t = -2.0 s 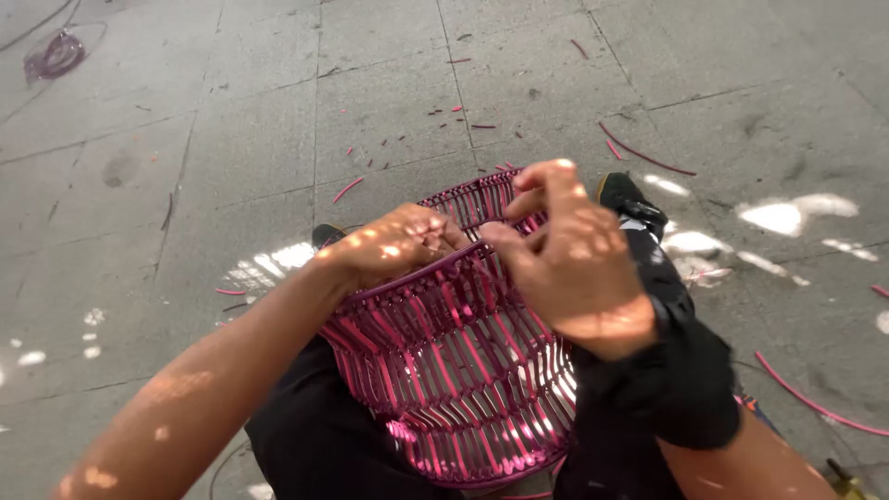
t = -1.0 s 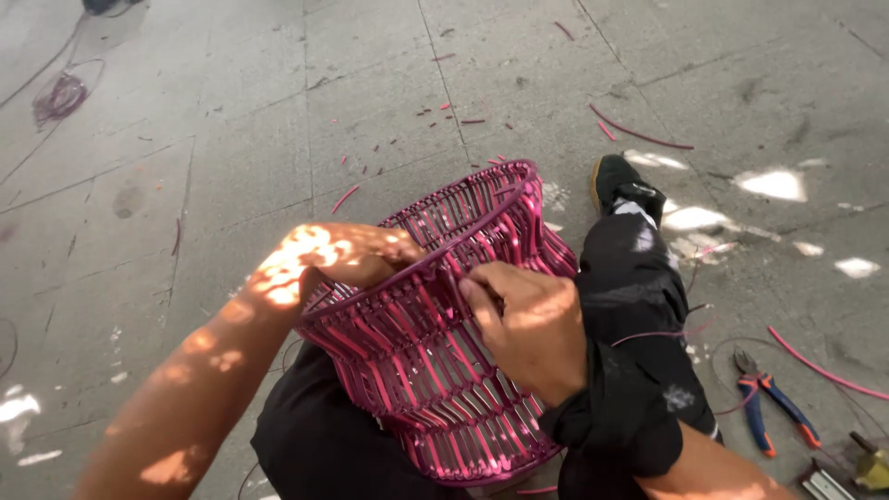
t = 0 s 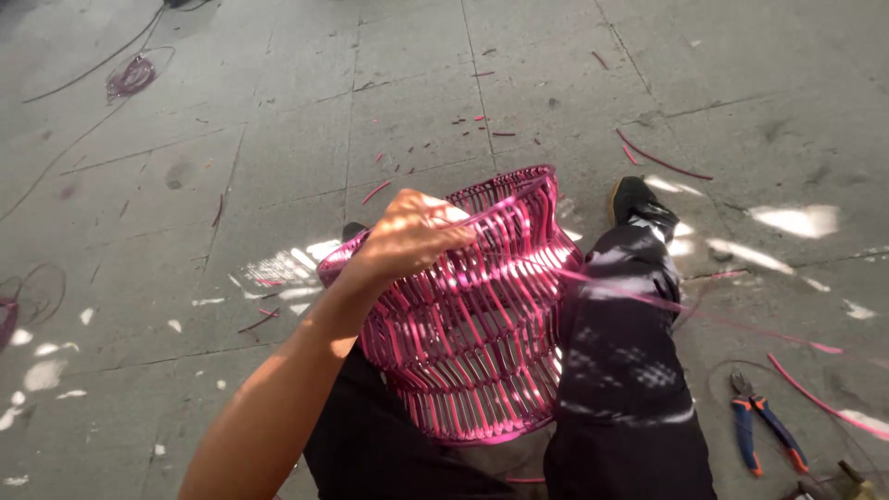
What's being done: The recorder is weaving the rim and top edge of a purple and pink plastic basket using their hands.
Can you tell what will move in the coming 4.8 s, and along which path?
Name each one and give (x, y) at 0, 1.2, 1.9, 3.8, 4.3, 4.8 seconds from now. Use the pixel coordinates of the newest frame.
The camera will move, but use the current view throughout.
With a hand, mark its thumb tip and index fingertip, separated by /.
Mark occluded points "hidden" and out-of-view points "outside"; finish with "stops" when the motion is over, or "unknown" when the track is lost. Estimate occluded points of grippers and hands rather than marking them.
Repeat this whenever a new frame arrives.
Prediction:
purple and pink woven basket: (458, 308) (459, 344) (447, 348) (457, 333) (459, 309) (456, 312)
long purple plastic weaving strand: (667, 306) (519, 266) (488, 271) hidden hidden (615, 380)
left hand: (469, 234)/(468, 238) (455, 241)/(486, 251) (462, 254)/(483, 258) (476, 242)/(462, 241) (459, 228)/(454, 224) (470, 227)/(464, 230)
right hand: (814, 352)/(798, 314) (538, 278)/(516, 270) (479, 251)/(514, 234) unknown

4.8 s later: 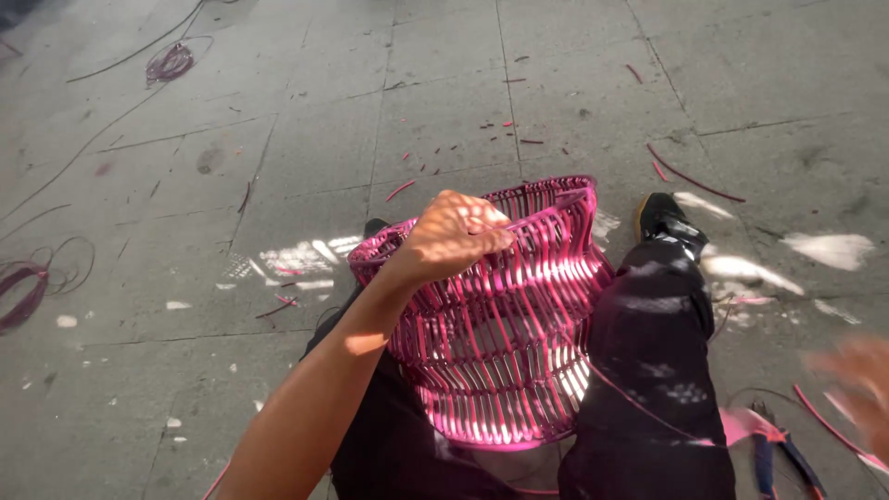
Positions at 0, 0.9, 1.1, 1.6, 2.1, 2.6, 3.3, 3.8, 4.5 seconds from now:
purple and pink woven basket: (489, 317) (481, 332) (488, 334) (474, 331) (467, 326) (482, 309) (504, 303) (515, 296) (486, 329)
long purple plastic weaving strand: (639, 403) (550, 277) (538, 265) (530, 272) (530, 260) (546, 291) (530, 286) (563, 290) (503, 337)
left hand: (513, 232)/(505, 235) (502, 224)/(525, 232) (515, 241)/(531, 245) (491, 265)/(521, 242) (506, 250)/(527, 245) (486, 250)/(498, 261) (500, 275)/(506, 289) (539, 240)/(527, 242) (486, 285)/(478, 263)
right hand: (830, 391)/(820, 363) (588, 304)/(574, 298) (567, 281)/(547, 264) (559, 283)/(535, 280) (525, 258)/(549, 235) (569, 231)/(583, 210) (544, 291)/(554, 290) (578, 304)/(577, 318) (518, 378)/(521, 365)

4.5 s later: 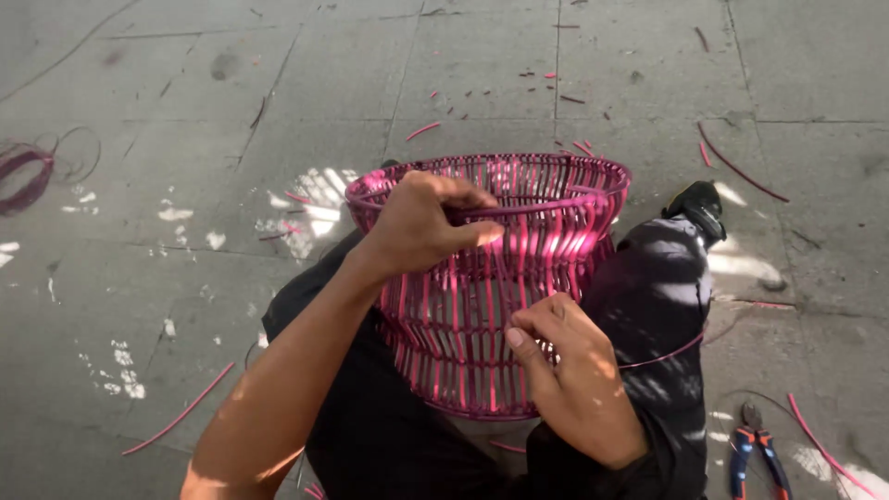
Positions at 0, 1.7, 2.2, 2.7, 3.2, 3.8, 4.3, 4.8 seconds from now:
purple and pink woven basket: (486, 281) (477, 300) (481, 292) (483, 289) (482, 295) (510, 298) (514, 289) (500, 280)
long purple plastic weaving strand: (503, 292) (631, 382) (511, 264) (526, 264) (532, 267) (550, 257) (559, 264) (555, 279)
left hand: (495, 235)/(490, 211) (502, 231)/(495, 211) (506, 217)/(494, 216) (507, 224)/(502, 220) (511, 232)/(503, 226) (526, 219)/(538, 230) (554, 212)/(559, 237) (520, 240)/(520, 249)
right hand: (512, 335)/(516, 323) (816, 372)/(845, 364) (528, 288)/(519, 283) (557, 287)/(547, 282) (561, 287)/(540, 291) (566, 274)/(553, 255) (568, 252)/(609, 239) (606, 284)/(620, 280)

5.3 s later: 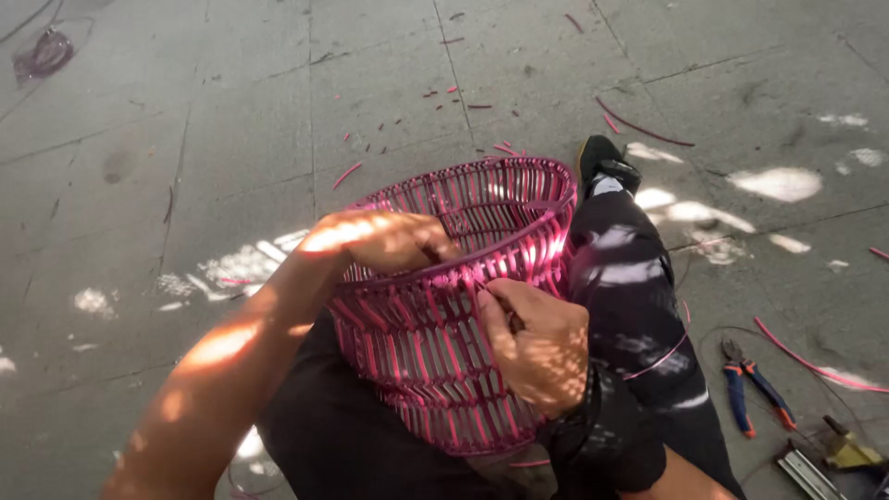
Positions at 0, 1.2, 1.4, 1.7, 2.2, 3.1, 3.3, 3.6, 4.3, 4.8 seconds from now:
purple and pink woven basket: (447, 306) (443, 288) (449, 276) (458, 276) (433, 258) (421, 207) (420, 213) (421, 219) (393, 192) (413, 197)
long purple plastic weaving strand: (476, 287) (596, 315) (612, 319) (504, 337) (483, 334) (580, 321) (611, 317) (520, 279) (484, 290) (468, 292)
left hand: (425, 268)/(460, 274) (441, 244)/(446, 224) (448, 240)/(454, 224) (452, 242)/(458, 225) (460, 301)/(470, 281) (480, 280)/(484, 265) (479, 282)/(480, 266) (472, 300)/(473, 283) (443, 272)/(452, 253) (454, 279)/(460, 262)

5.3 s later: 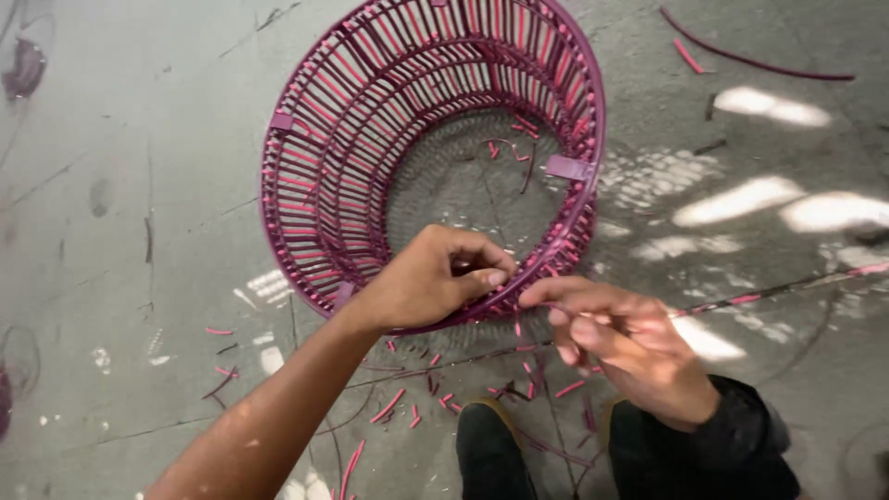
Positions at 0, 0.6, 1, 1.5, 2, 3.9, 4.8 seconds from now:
purple and pink woven basket: (433, 160) (419, 149) (405, 161) (387, 216) (387, 235) hidden hidden
long purple plastic weaving strand: (545, 306) (524, 303) (489, 302) (457, 330) (422, 344) hidden hidden
left hand: (502, 279)/(511, 274) (502, 296)/(515, 264) (440, 267)/(458, 230) (401, 301)/(422, 257) (384, 316)/(409, 277) unknown
right hand: (583, 325)/(559, 320) (550, 307)/(535, 302) (515, 352)/(506, 342) (496, 372)/(489, 360) (481, 242)/(465, 234) unknown

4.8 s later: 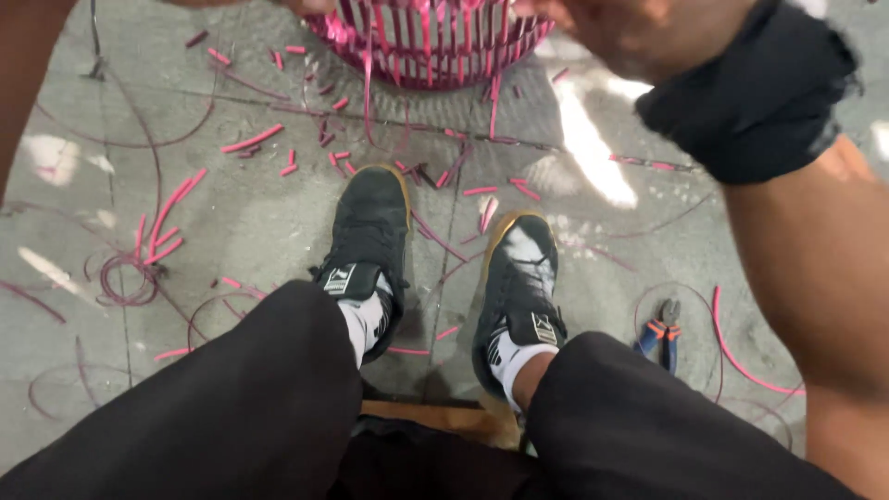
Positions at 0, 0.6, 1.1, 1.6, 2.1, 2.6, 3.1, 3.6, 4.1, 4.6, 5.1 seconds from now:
purple and pink woven basket: hidden hidden (478, 9) outside outside outside outside outside outside outside outside
long purple plastic weaving strand: hidden hidden (454, 98) (488, 100) (498, 94) (492, 91) (495, 97) (499, 91) (577, 89) (665, 131) (654, 125)

